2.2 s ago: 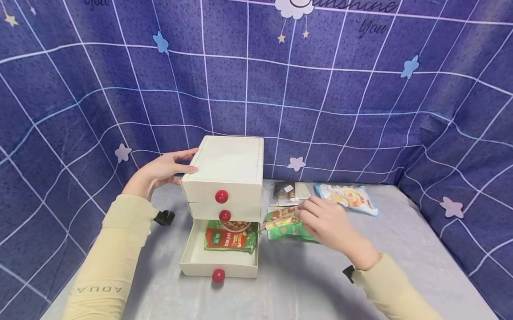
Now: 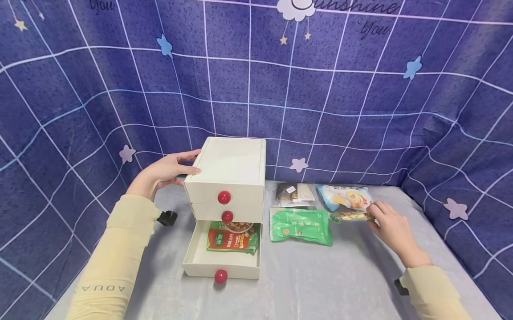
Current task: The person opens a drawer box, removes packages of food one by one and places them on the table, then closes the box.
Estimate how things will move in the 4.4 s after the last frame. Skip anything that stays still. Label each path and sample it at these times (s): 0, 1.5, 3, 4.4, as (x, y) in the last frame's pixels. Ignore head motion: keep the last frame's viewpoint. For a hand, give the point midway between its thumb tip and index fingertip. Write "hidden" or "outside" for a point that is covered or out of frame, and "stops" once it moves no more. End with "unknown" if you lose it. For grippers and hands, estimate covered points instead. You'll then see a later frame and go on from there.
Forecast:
green and brown soup packet: (352, 216) (355, 226) (354, 231) (357, 232)
right hand: (366, 218) (363, 232) (357, 244) (326, 236)

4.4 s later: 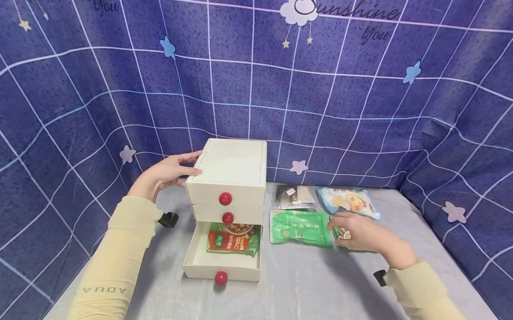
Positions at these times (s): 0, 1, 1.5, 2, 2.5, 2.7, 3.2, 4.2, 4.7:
green and red soup packet: (235, 237) (235, 237) (235, 237) (235, 237) (235, 237) (235, 237) (235, 237) (226, 237) (224, 238)
right hand: (326, 238) (292, 229) (273, 228) (257, 229) (243, 239) (237, 244) (230, 248) stops

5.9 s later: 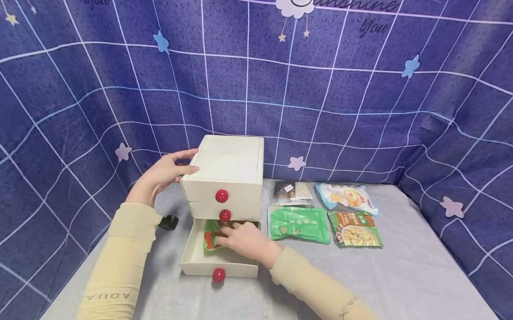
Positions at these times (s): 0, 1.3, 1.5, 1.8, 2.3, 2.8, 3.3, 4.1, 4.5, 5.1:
green and red soup packet: (216, 236) (211, 238) (213, 239) (216, 240) (224, 234) (235, 227) (250, 221) (273, 216) (285, 217) (295, 227)
right hand: (217, 242) (219, 235) (220, 235) (222, 233) (230, 227) (246, 221) (262, 215) (287, 215) (297, 216) (303, 226)

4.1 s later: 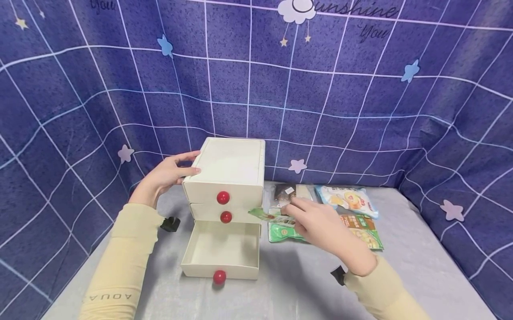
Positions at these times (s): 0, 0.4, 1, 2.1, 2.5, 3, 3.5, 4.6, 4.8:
green and red soup packet: (274, 218) (286, 219) (296, 228) (297, 240) (297, 247) (298, 255) (298, 260) stops
right hand: (288, 216) (298, 218) (304, 228) (306, 246) (305, 254) (297, 269) (294, 278) (290, 284) (287, 282)

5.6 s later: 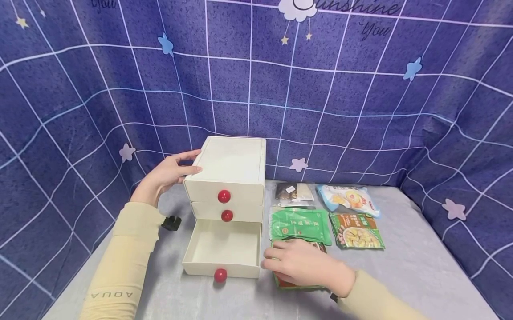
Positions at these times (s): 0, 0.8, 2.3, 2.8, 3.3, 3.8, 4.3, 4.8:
white drawer with red knob: (224, 251) (224, 251) (223, 250) (223, 250) (225, 244) (226, 239) (227, 235) (227, 230)
right hand: (265, 267) (239, 266) (210, 283) (212, 283) (215, 273) (217, 264) (217, 254) (220, 245)

